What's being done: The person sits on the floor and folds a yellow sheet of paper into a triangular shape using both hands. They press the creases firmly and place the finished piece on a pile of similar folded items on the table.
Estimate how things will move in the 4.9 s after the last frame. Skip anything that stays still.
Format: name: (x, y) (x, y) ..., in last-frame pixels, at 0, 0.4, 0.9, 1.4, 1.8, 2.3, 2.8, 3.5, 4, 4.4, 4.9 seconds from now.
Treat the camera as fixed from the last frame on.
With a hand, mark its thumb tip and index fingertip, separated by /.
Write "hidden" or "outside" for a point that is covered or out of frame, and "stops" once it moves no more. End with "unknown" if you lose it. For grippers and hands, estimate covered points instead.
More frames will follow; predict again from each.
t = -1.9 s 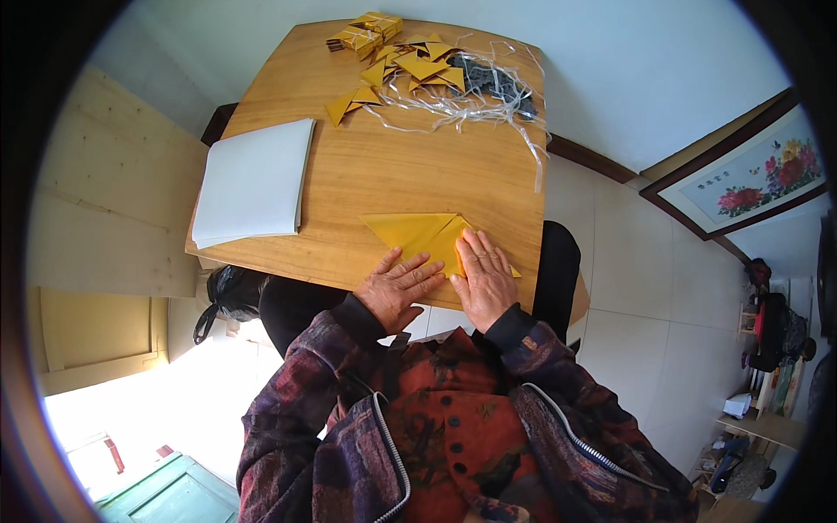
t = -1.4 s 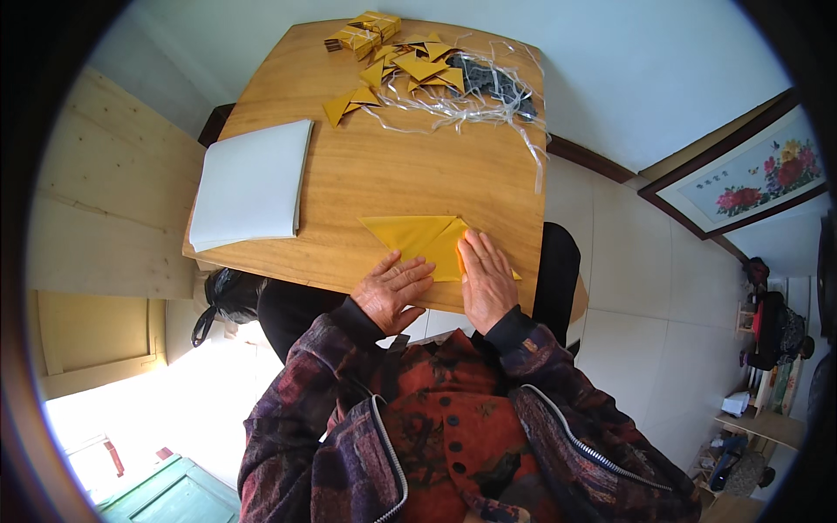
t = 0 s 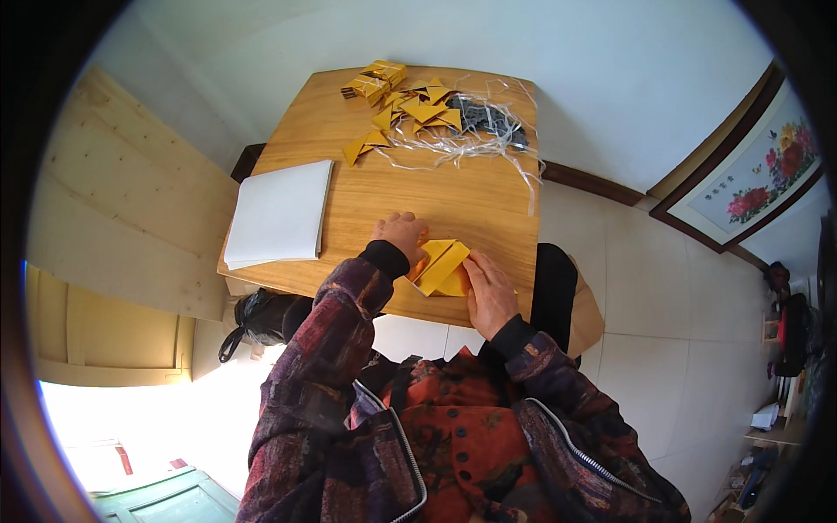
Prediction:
folded golden-yellow paper sheet: (439, 265) (442, 258) (437, 284) stops
left hand: (420, 253)/(421, 238) (416, 248)/(416, 241) (413, 309)/(417, 299) (410, 301)/(421, 289) (422, 271)/(427, 260) stops
right hand: (473, 290)/(467, 259) (479, 274)/(479, 247) (469, 304)/(463, 281) (457, 325)/(457, 282) (462, 325)/(457, 279) (458, 330)/(459, 280) (456, 330)/(459, 278) (466, 319)/(462, 284) (467, 319)/(465, 283) (466, 322)/(464, 282) (451, 332)/(454, 282)

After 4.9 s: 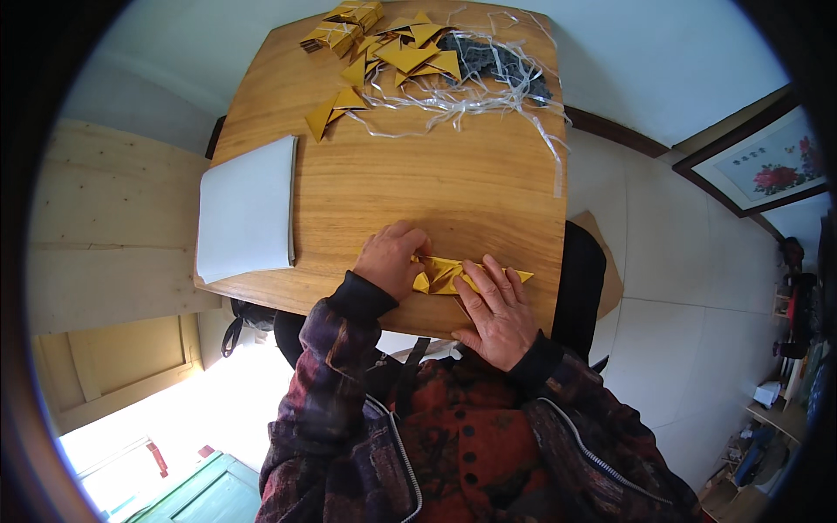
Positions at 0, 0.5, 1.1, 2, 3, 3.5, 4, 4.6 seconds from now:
left hand: (418, 261)/(420, 252) (421, 260)/(420, 253) (419, 260)/(419, 252) (420, 266)/(424, 254) (434, 286)/(435, 260) (446, 307)/(435, 262) (461, 333)/(449, 275) (461, 332)/(464, 284)

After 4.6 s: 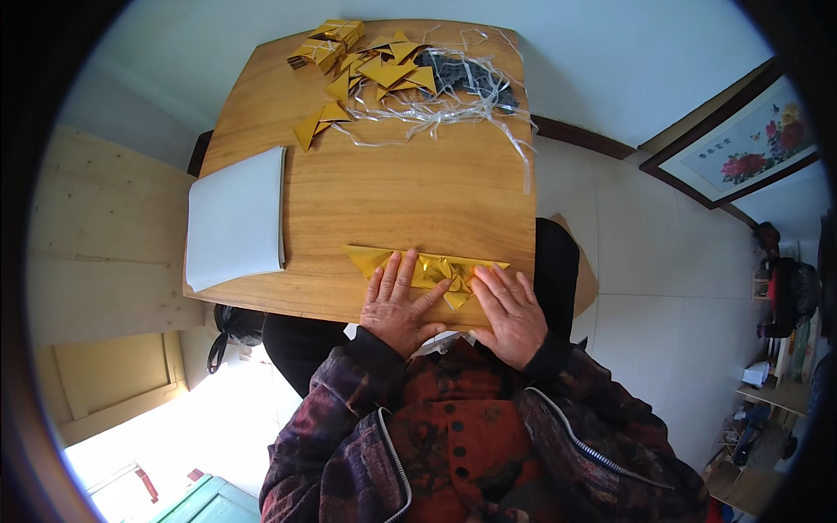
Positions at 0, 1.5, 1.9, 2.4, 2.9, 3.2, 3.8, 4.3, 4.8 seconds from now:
folded golden-yellow paper sheet: (433, 272) (425, 264) (413, 263) (426, 262) (423, 266) (425, 263) (425, 265) (429, 262) (427, 256)
left hand: (445, 327)/(445, 281) (447, 321)/(446, 273) (413, 295)/(392, 250) (418, 292)/(404, 253) (425, 293)/(427, 263) (417, 295)/(425, 265) (417, 299)/(426, 267) (428, 304)/(435, 271) (421, 309)/(434, 275)
right hand: (468, 335)/(470, 282) (446, 306)/(438, 265) (441, 318)/(440, 264) (437, 311)/(439, 261) (456, 356)/(445, 317) (457, 325)/(439, 307) (458, 327)/(432, 310) (464, 320)/(448, 310) (453, 300)/(456, 298)

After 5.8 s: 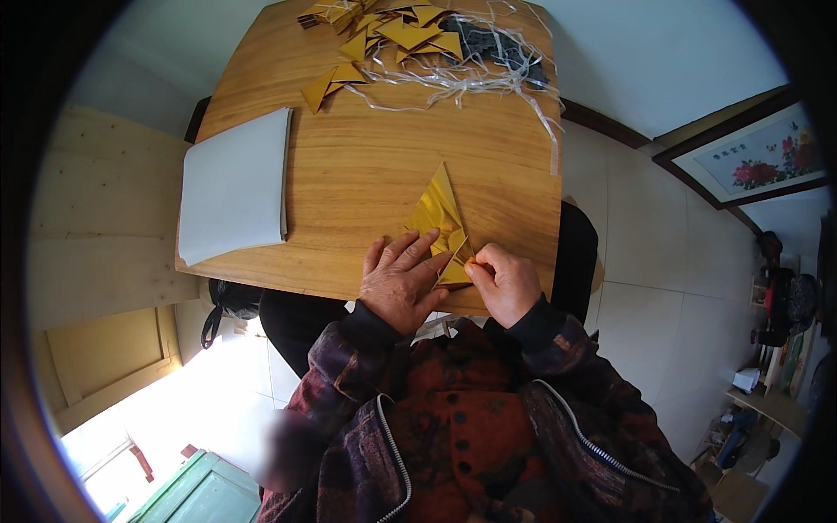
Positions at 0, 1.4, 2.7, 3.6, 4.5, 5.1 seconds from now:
left hand: (442, 295)/(447, 254) (430, 283)/(451, 260) stops
right hand: (471, 266)/(480, 265) (467, 253)/(481, 256) (479, 262)/(482, 253) (457, 324)/(450, 270) (453, 325)/(452, 269) (444, 315)/(458, 248)

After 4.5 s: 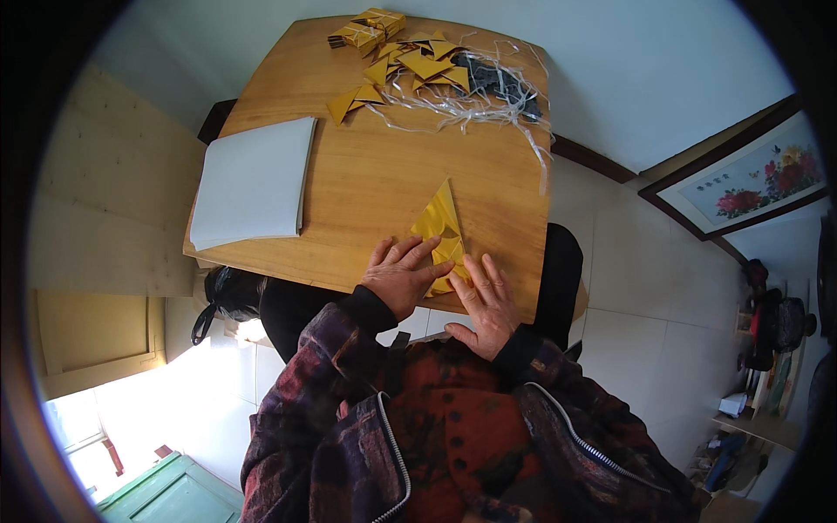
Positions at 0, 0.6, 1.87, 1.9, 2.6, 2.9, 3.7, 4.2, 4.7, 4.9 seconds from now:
folded golden-yellow paper sheet: (443, 238) (443, 236) (444, 240) (444, 240) (441, 242) (441, 240) (442, 242) (442, 249) (454, 296) (438, 303)
left hand: (427, 286)/(446, 265) (426, 288)/(447, 268) (429, 281)/(446, 264) (429, 282)/(446, 264) (427, 285)/(447, 264) (430, 295)/(447, 267) (429, 315)/(449, 265) (429, 312)/(447, 274) (454, 311)/(457, 299) (459, 318)/(464, 307)
right hand: (446, 330)/(448, 275) (438, 320)/(455, 257) (467, 259)/(475, 256) (467, 259)/(475, 255) (455, 291)/(457, 251) (452, 290)/(459, 251) (440, 316)/(457, 248) (443, 314)/(452, 260) (470, 318)/(455, 287) (481, 331)/(450, 306)

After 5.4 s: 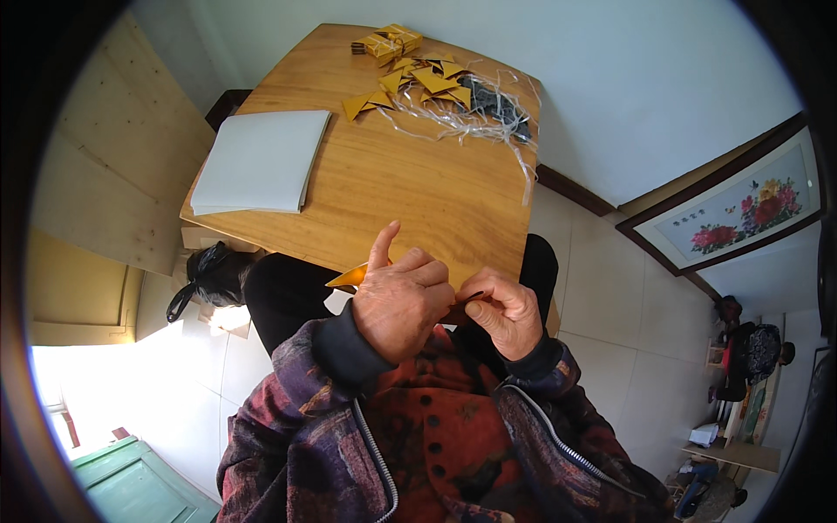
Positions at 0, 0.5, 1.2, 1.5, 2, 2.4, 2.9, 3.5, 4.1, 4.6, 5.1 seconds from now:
folded golden-yellow paper sheet: (418, 288) (417, 289) (411, 288) (412, 289) (413, 286) (422, 285) (430, 263) (434, 244) (414, 235) stops
left hand: (437, 307)/(437, 308) (432, 309)/(433, 313) (425, 309)/(421, 314) (428, 312)/(424, 313) (427, 308)/(421, 308) (426, 295)/(424, 293) (428, 271)/(428, 265) (436, 253)/(435, 246) (411, 269)/(426, 261) (404, 284)/(426, 263) (409, 287)/(429, 262)
right hand: (463, 307)/(461, 301) (460, 296)/(471, 306) (453, 300)/(460, 294) (451, 297)/(459, 298) (446, 297)/(456, 301) (457, 297)/(457, 278) (447, 286)/(459, 285) (452, 266)/(468, 265) (456, 276)/(454, 269) (428, 322)/(431, 266) (432, 303)/(437, 252)

